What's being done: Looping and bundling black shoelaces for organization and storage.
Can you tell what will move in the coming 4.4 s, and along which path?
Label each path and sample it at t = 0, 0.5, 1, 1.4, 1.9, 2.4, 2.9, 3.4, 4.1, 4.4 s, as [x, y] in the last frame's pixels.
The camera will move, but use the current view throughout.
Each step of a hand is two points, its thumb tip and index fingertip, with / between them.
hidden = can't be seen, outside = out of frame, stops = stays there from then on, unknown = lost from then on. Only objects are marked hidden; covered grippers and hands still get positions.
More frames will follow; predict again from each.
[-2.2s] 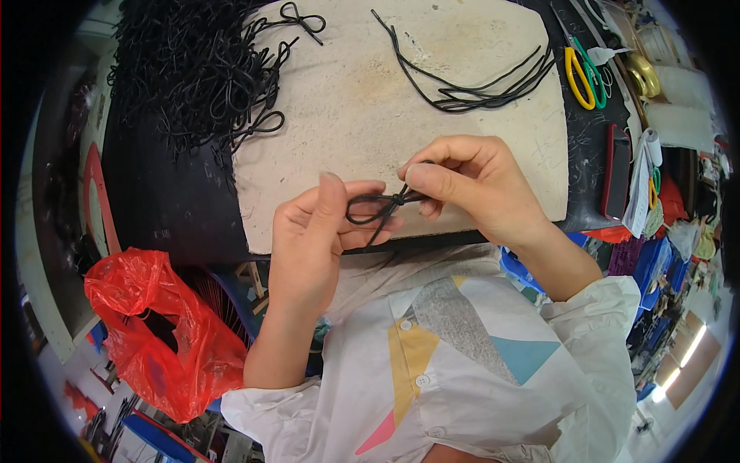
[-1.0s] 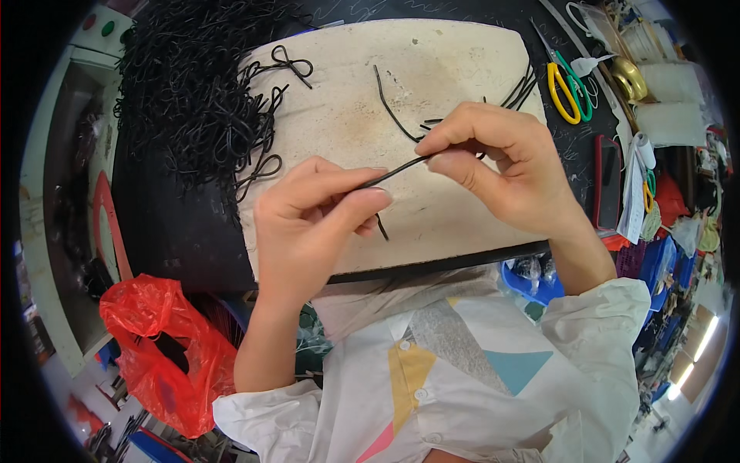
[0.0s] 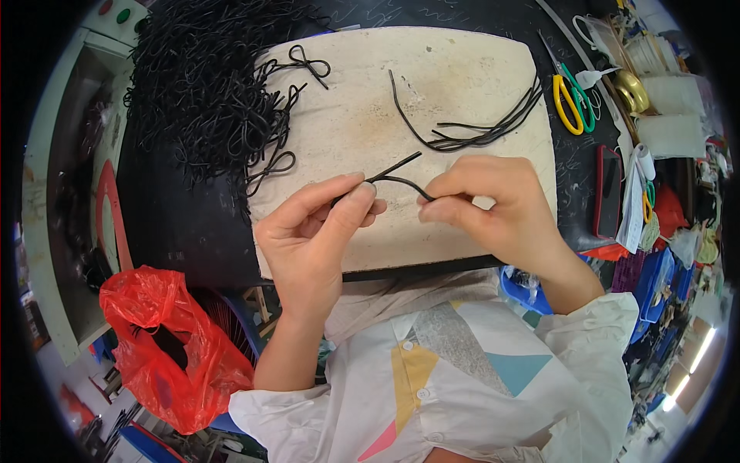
black shoelace: [391, 179] [395, 208] [368, 190] [398, 214] [406, 239] [391, 215] [399, 219] [397, 229] [384, 217] [388, 223]
left hand: [363, 200]/[361, 180] [392, 223]/[390, 204] [349, 206]/[351, 191] [394, 228]/[395, 217] [390, 240]/[388, 218] [375, 228]/[372, 219] [379, 238]/[389, 228] [380, 228]/[385, 216] [373, 222]/[374, 207] [372, 224]/[379, 211]
right hand: [432, 209]/[438, 203] [417, 186]/[423, 156] [408, 195]/[402, 178] [405, 223]/[401, 202] [411, 218]/[402, 216] [422, 213]/[410, 207] [419, 196]/[411, 184] [410, 216]/[405, 199] [406, 218]/[402, 201] [404, 230]/[404, 212]

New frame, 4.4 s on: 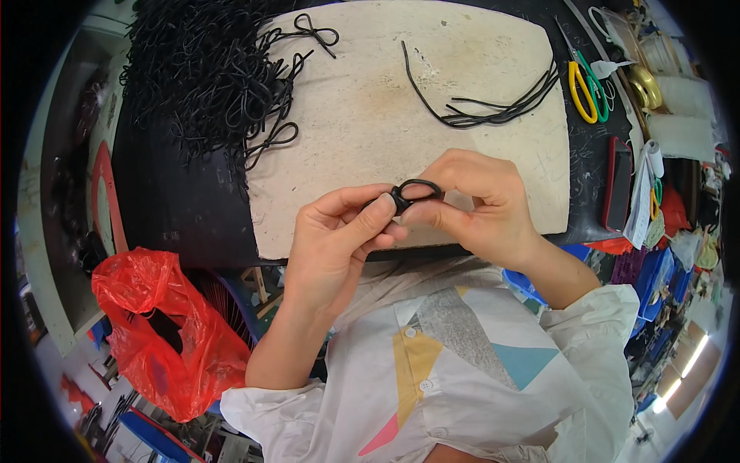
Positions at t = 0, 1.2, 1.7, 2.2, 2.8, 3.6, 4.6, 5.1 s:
black shoelace: [400, 199] [409, 194] [410, 221] [408, 205] [408, 223] [412, 220] [394, 175] hidden
left hand: [380, 200]/[388, 187] [389, 195]/[388, 166] [396, 231]/[411, 210] [386, 221]/[384, 201] [394, 213]/[401, 214] [401, 219]/[405, 223] [340, 194]/[342, 182] [380, 125]/[389, 97]
right hand: [416, 208]/[416, 188] [428, 209]/[422, 183] [433, 233]/[429, 216] [417, 196]/[410, 202] [418, 199]/[406, 202] [422, 211]/[420, 214] [440, 179]/[442, 174] [462, 131]/[466, 125]

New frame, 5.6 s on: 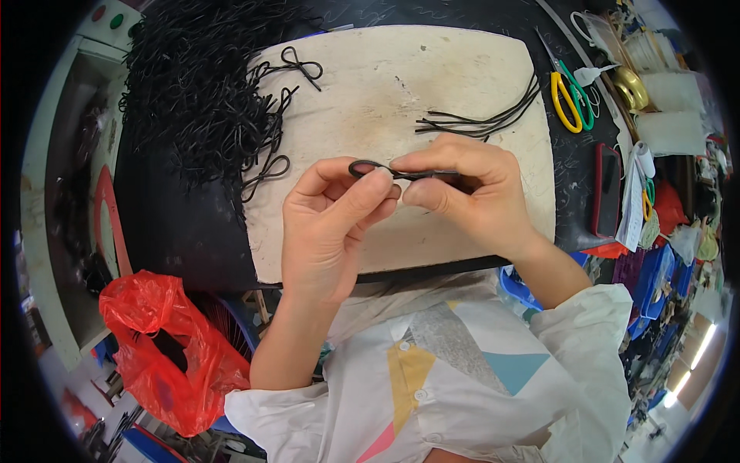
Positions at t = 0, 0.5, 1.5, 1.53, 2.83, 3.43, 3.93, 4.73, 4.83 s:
black shoelace: [394, 174] [377, 188] [358, 199] [353, 187] [387, 215] [399, 228] [397, 232] [387, 225] [387, 226]
left hand: [371, 178]/[368, 158] [357, 201]/[354, 182] [354, 220]/[357, 205] [345, 208]/[348, 193] [368, 220]/[369, 209] [377, 237]/[385, 229] [367, 226]/[376, 211] [378, 230]/[377, 215] [377, 229]/[375, 214]
right hand: [412, 187]/[406, 170] [425, 203]/[429, 196] [410, 176]/[404, 161] [413, 193]/[405, 181] [419, 221]/[409, 213] [416, 198]/[420, 185] [413, 219]/[408, 213] [407, 214]/[400, 204] [405, 218]/[398, 207]

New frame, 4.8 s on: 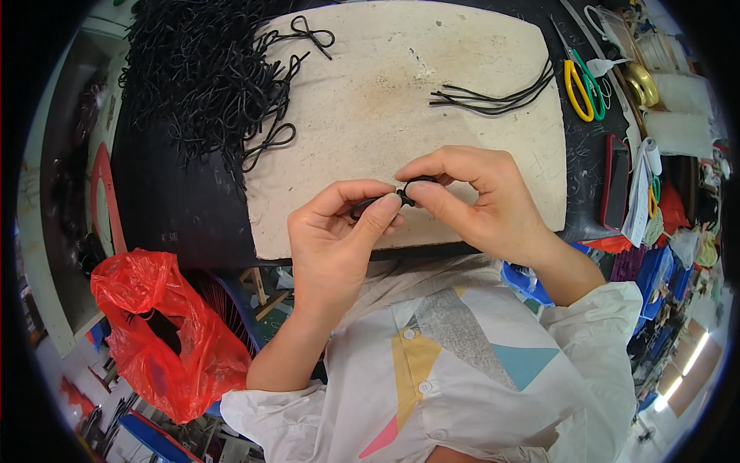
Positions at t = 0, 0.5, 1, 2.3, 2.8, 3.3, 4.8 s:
black shoelace: [402, 196] [403, 194] [393, 191] [394, 201] [391, 201] [405, 206] [401, 211]
left hand: [389, 201]/[387, 186] [387, 199]/[385, 184] [375, 195]/[380, 183] [377, 203]/[381, 190] [371, 191]/[375, 191] [366, 187]/[381, 194] [373, 218]/[372, 190]
right hand: [420, 189]/[413, 178] [423, 183]/[416, 175] [414, 198]/[414, 191] [412, 204]/[413, 195] [416, 214]/[419, 206] [423, 207]/[415, 184] [422, 193]/[411, 196]

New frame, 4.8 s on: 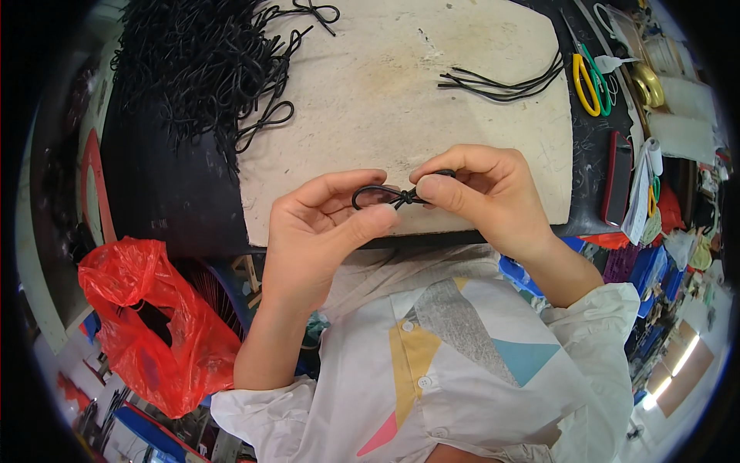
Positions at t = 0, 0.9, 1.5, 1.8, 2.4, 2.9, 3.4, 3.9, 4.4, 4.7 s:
black shoelace: [406, 197] [407, 205] [257, 132] stops
black shoelace: hidden hidden hidden hidden [506, 103] [442, 115] [407, 126] [423, 159] [430, 173] [394, 155]
left hand: [376, 204]/[374, 173] [391, 203]/[396, 197] [422, 147]/[429, 131] [435, 147]/[440, 134] [439, 140]/[445, 127] [399, 132]/[413, 100] [392, 138]/[391, 121] [401, 175]/[402, 145] [404, 189]/[407, 162] [366, 166]/[366, 148]
right hand: [430, 178]/[416, 181] [427, 189]/[418, 186] [513, 99]/[514, 93] [515, 87]/[516, 84] [514, 93]/[515, 90] [461, 127]/[464, 114] [433, 148]/[429, 127] [451, 156]/[441, 151] [459, 164]/[450, 164] [455, 172]/[455, 155]

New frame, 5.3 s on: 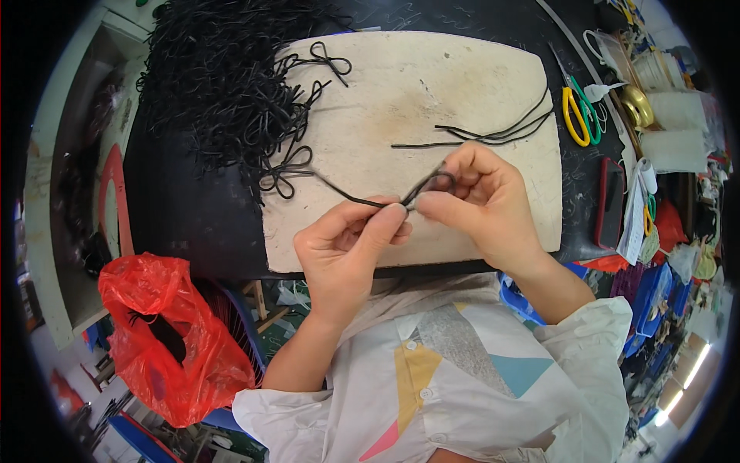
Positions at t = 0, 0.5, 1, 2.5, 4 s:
black shoelace: [402, 204] [407, 229] [412, 231] [408, 232] [397, 222]
left hand: [396, 219]/[395, 206] [404, 242]/[403, 233] [405, 235]/[410, 228] [391, 231]/[396, 221] [382, 222]/[386, 208]
right hand: [427, 198]/[438, 171] [418, 169]/[412, 158] [420, 229]/[417, 218] [435, 215]/[425, 194] [416, 232]/[415, 225]

